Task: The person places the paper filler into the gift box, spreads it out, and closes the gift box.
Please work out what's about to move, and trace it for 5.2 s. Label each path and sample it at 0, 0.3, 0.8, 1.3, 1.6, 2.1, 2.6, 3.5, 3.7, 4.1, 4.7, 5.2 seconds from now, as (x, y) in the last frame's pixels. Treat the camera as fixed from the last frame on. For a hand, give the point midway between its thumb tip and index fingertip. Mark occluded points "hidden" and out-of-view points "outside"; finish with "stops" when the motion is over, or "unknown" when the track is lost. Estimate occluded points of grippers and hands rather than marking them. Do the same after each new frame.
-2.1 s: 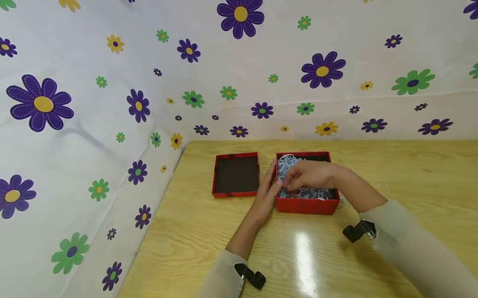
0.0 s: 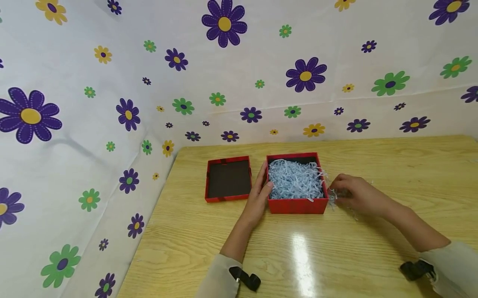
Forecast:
small tuft of light blue shredded paper: (333, 197) (338, 196) (332, 152) (303, 155) (299, 160) hidden hidden hidden hidden hidden hidden hidden
right hand: (329, 196) (336, 189) (335, 152) (306, 153) (304, 158) (305, 163) (287, 187) (318, 165) (319, 174) (312, 167) (312, 147) (302, 153)

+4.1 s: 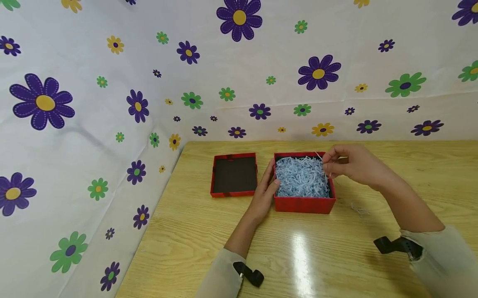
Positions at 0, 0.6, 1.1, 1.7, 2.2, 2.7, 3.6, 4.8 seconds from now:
right hand: (321, 166) (322, 146) (311, 152) (293, 168) (304, 161) (314, 170) (293, 161) (291, 167)

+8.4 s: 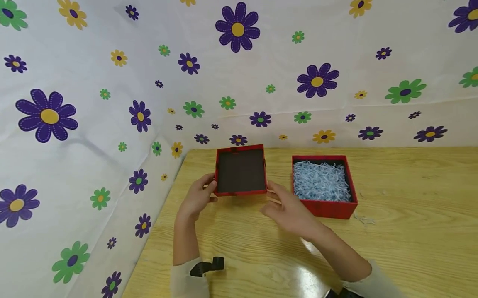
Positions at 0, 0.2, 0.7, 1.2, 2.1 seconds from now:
red gift box lid with ribbon bow: (241, 171) (252, 165) (292, 158) (313, 160) (325, 176)
left hand: (220, 177) (228, 169) (259, 167) (267, 165) (298, 183)
right hand: (266, 192) (279, 182) (325, 162) (351, 159) (346, 172)

